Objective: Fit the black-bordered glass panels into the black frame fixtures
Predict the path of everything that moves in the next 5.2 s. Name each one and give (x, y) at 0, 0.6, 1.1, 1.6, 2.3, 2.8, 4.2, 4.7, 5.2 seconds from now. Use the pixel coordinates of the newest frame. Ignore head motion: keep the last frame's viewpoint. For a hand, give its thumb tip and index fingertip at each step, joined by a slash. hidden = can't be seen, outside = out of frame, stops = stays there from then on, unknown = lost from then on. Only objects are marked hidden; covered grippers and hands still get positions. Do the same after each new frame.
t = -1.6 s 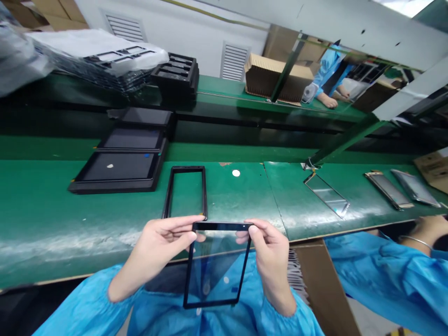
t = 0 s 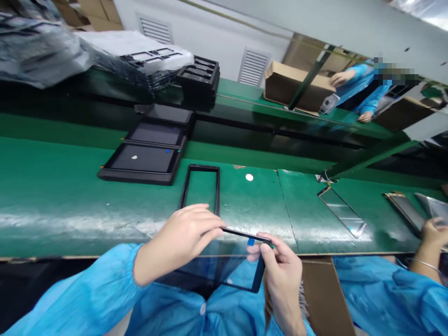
black-bordered glass panel with frame: (214, 259) (216, 258) (225, 267) (226, 275) (232, 250) (220, 259) (139, 158) stops
black-bordered glass panel: (342, 212) (342, 212) (342, 212) (342, 212) (342, 212) (342, 212) (346, 212) (301, 233) (289, 253)
black rectangular frame: (200, 191) (200, 191) (200, 191) (200, 191) (200, 191) (200, 191) (200, 191) (200, 194) (211, 210)
left hand: (219, 230)/(227, 228) (231, 231)/(242, 224) (226, 232)/(231, 223) (226, 256)/(242, 230) (217, 223)/(223, 209) (229, 235)/(235, 231) (134, 155)/(133, 148) (194, 168)/(191, 165) (196, 179)/(201, 165)
right hand: (260, 240)/(256, 235) (259, 234)/(247, 224) (269, 229)/(254, 243) (240, 238)/(234, 245) (267, 237)/(265, 231) (255, 240)/(254, 234) (325, 203)/(322, 202) (283, 249)/(289, 233) (303, 229)/(308, 211)

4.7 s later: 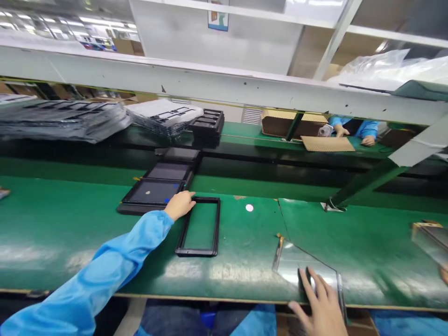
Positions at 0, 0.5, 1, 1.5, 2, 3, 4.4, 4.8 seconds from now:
black-bordered glass panel: (308, 273) (288, 298) (225, 295) (222, 297) (214, 286) (213, 277) (213, 299) (202, 287)
black rectangular frame: (199, 226) (198, 242) (203, 273) (202, 266) (206, 273) (220, 277) (217, 306) (206, 292)
left hand: (199, 200)/(196, 197) (196, 212)/(202, 198) (204, 248)/(211, 229) (204, 249)/(207, 231) (205, 252)/(211, 233) (207, 247)/(211, 230) (209, 272)/(218, 254) (200, 268)/(210, 248)
right hand: (292, 295)/(298, 274) (304, 267)/(310, 245) (244, 285)/(256, 261) (243, 286)/(255, 261) (243, 285)/(257, 260) (240, 282)/(256, 257) (243, 257)/(240, 265) (246, 268)/(236, 278)

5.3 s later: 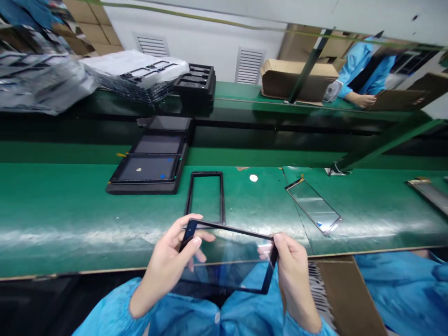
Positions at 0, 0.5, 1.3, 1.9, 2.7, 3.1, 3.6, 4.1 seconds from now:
black-bordered glass panel: (227, 258) (220, 265) (216, 268) (227, 275) (234, 260) (228, 268) (220, 269) (178, 168)
black rectangular frame: (227, 258) (220, 265) (216, 268) (227, 275) (234, 260) (228, 268) (220, 269) (178, 168)
left hand: (202, 233)/(196, 218) (213, 240)/(221, 224) (218, 230)/(228, 221) (222, 238)/(226, 226) (211, 235)/(206, 224) (228, 240)/(235, 231) (220, 239)/(230, 226) (157, 180)/(162, 172)
right hand: (273, 233)/(264, 245) (261, 244)/(257, 238) (259, 231)/(245, 231) (264, 235)/(248, 247) (282, 243)/(272, 233) (268, 245)/(266, 240) (264, 242)/(263, 236) (253, 214)/(253, 200)

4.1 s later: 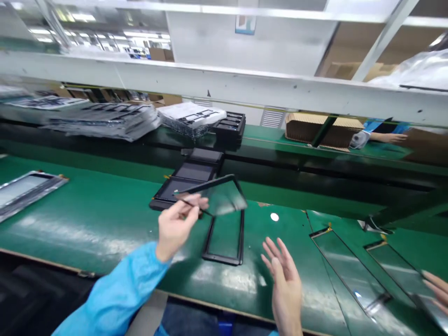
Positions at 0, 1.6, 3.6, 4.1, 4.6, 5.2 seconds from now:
black-bordered glass panel: (214, 196) (185, 191) stops
black rectangular frame: (214, 196) (185, 191) stops
black-bordered glass panel: (349, 270) (324, 321) (268, 301) (267, 298) (266, 292) (272, 318)
black rectangular frame: (225, 234) (234, 234) (262, 296) (263, 296) (263, 293) (254, 324)
left hand: (198, 204)/(201, 197) (227, 206)/(227, 195) (243, 260)/(244, 238) (243, 260)/(243, 237) (244, 258)/(244, 237) (242, 277)/(244, 257)
right hand: (276, 256)/(276, 241) outside/(333, 320) unknown

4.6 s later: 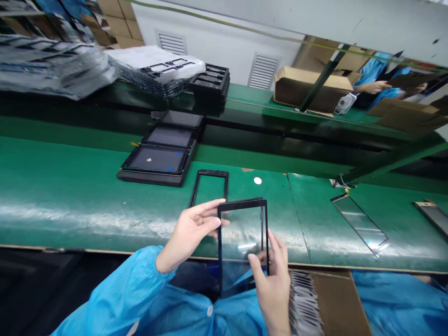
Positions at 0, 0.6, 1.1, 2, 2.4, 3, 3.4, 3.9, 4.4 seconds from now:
black-bordered glass panel: (244, 247) (236, 269) (232, 261) (232, 253) (224, 261) (231, 271) (233, 273) (239, 260) (235, 261)
black rectangular frame: (243, 245) (236, 269) (232, 261) (232, 253) (224, 261) (231, 271) (233, 273) (239, 260) (235, 261)
left hand: (223, 220)/(224, 201) (221, 237)/(224, 219) (231, 244)/(241, 224) (216, 224)/(213, 200) (236, 240)/(242, 239) (233, 233)/(240, 224) (230, 237)/(236, 224) (222, 230)/(221, 220) (235, 236)/(246, 224)
right hand: (255, 254)/(268, 231) (273, 232)/(266, 229) (261, 233)/(252, 226) (276, 244)/(270, 236) (267, 251)/(261, 243) (275, 237)/(260, 239) (275, 239)/(259, 247) (298, 243)/(279, 231) (274, 247)/(271, 239)

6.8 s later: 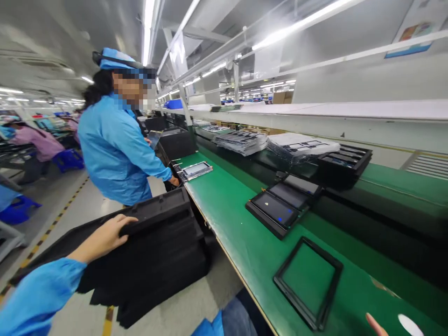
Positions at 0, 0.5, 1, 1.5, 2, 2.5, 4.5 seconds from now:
black rectangular frame: (309, 281) (309, 281) (309, 281) (303, 265) (297, 257) (316, 268) outside
black foam sheet: (130, 252) (207, 199) (274, 194) stops
left hand: (132, 224)/(131, 220) (218, 162)/(221, 158) (281, 171)/(279, 169) (304, 229)/(302, 227) (309, 232)/(309, 225) (325, 238)/(322, 237) (360, 325)/(364, 311)

